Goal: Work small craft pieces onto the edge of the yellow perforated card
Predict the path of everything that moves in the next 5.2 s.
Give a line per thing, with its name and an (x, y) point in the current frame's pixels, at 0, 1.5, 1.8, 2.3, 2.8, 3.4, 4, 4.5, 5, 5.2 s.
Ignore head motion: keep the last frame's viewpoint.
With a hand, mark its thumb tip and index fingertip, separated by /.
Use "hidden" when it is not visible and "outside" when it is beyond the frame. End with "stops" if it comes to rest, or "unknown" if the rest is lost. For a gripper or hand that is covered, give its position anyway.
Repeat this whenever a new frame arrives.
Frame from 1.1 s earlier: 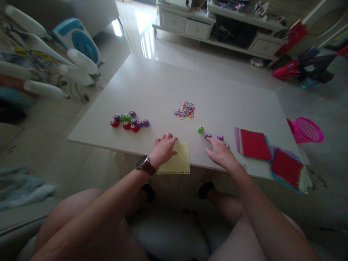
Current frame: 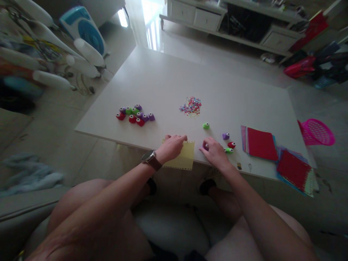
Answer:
purple craft punch: (206, 146) (196, 148) (196, 149) (196, 150) (195, 150) (194, 150) (198, 146) (204, 144) stops
left hand: (180, 144)/(187, 142) (181, 145)/(188, 143) (181, 147)/(189, 144) (183, 149)/(186, 151) (186, 150)/(187, 151) (197, 147)/(187, 149) (189, 146)/(186, 151) (186, 153)/(183, 150) stops
right hand: (201, 148)/(203, 147) (197, 150)/(196, 150) (196, 151)/(195, 151) (195, 149)/(195, 150) (194, 149)/(194, 149) (191, 150)/(195, 149) (198, 146)/(198, 145) (204, 145)/(203, 143) (204, 148)/(197, 143) (205, 145)/(198, 132)

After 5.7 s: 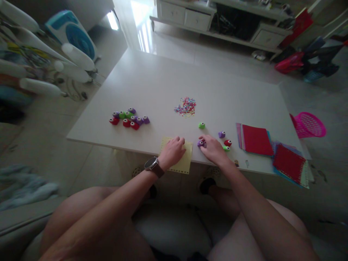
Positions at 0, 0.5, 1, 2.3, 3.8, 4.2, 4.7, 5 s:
purple craft punch: (201, 144) (180, 139) hidden (146, 116) stops
green craft punch: (202, 125) (202, 125) (202, 125) (202, 125) (194, 144) (191, 146) (190, 148) (189, 149)
left hand: (184, 148)/(184, 146) (183, 142)/(181, 138) (160, 135)/(160, 134) (179, 152)/(183, 142) (180, 146)/(184, 140) stops
right hand: (203, 145)/(199, 140) (189, 151)/(185, 143) (189, 159)/(185, 157) (201, 141)/(201, 126) (195, 147)/(194, 144) (192, 149)/(191, 147) (191, 151)/(189, 148) (191, 152)/(189, 149)

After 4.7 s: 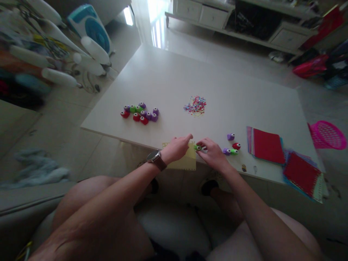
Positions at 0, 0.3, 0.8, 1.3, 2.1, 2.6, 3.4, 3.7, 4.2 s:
green craft punch: (197, 148) (197, 149) (195, 148) (194, 148) (195, 147) (196, 148) (197, 147) (204, 146) (209, 145)
left hand: (187, 146)/(192, 139) (186, 146)/(192, 139) (188, 149)/(188, 146) (188, 148)/(189, 149) (198, 147)/(190, 150) (198, 147)/(191, 147) (196, 148)/(190, 150) (188, 151)/(189, 150) (187, 151)/(190, 150)
right hand: (198, 150)/(196, 148) (198, 151)/(196, 149) (196, 151)/(196, 148) (197, 149)/(197, 149) (196, 148)/(197, 147) (194, 149)/(196, 146) (199, 148)/(199, 146) (203, 149)/(202, 144) (210, 148)/(206, 144)

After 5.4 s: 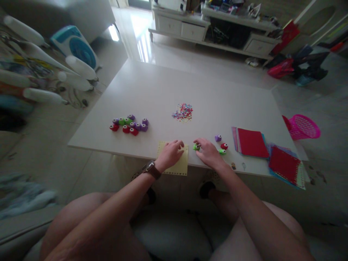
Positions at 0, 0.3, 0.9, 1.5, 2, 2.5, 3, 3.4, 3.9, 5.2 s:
green craft punch: (196, 146) (185, 149) (163, 141) (143, 133) stops
purple craft punch: (218, 138) (218, 138) (218, 138) (209, 142) (200, 145) (197, 147) (204, 139) stops
purple craft punch: (217, 152) (217, 152) (217, 152) hidden hidden hidden (215, 152) (210, 153) (210, 152) (192, 152)
left hand: (182, 150)/(184, 149) (191, 152)/(185, 148) (151, 138)/(154, 134) (173, 146)/(174, 141) (175, 154)/(177, 146) (175, 157)/(176, 148) (175, 157)/(178, 149) (175, 157)/(179, 149) (176, 158)/(180, 152) (179, 153)/(184, 153)
right hand: (198, 151)/(192, 145) (187, 153)/(183, 149) (187, 161)/(183, 161) (209, 143)/(209, 137) (202, 147)/(198, 145) (200, 149)/(195, 147) (217, 151)/(215, 147) (209, 148)/(209, 144) (210, 154)/(207, 147) (194, 155)/(191, 150)

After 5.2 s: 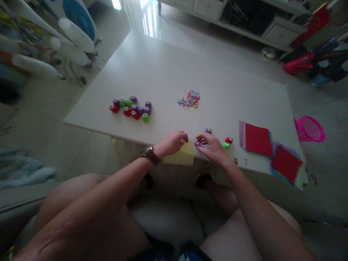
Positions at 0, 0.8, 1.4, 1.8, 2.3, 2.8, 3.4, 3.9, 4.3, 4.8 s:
purple craft punch: (197, 143) (195, 144) (193, 144) (193, 144) (193, 144) (193, 144) (199, 139) (206, 140) stops
right hand: (198, 146)/(195, 140) (196, 146)/(195, 145) (194, 144)/(193, 142) (193, 143)/(193, 143) (192, 143)/(193, 143) (192, 145)/(193, 143) (199, 141)/(198, 139) (206, 142)/(201, 137) (204, 144)/(196, 133) (208, 142)/(205, 137)

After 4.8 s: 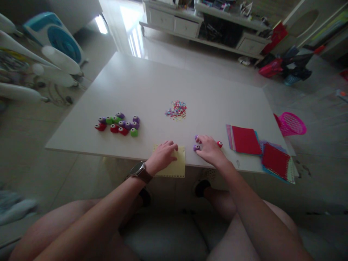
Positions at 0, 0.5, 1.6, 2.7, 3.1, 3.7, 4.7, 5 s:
yellow perforated card: (170, 162) (173, 155) (172, 154) (176, 155) (176, 155) (175, 154) (175, 154) (173, 158)
purple craft punch: (197, 148) (192, 144) hidden (144, 122) stops
red craft punch: (220, 144) (220, 144) (220, 144) (220, 144) (220, 144) (215, 144) (207, 146) (199, 153)
left hand: (175, 158)/(177, 152) (183, 150)/(183, 144) (158, 140)/(159, 138) (201, 179)/(204, 181) (202, 172)/(205, 174) (176, 154)/(179, 150) (174, 153)/(178, 143) (175, 154)/(177, 149)
right hand: (199, 148)/(196, 144) (193, 148)/(191, 145) (174, 176)/(172, 176) unknown

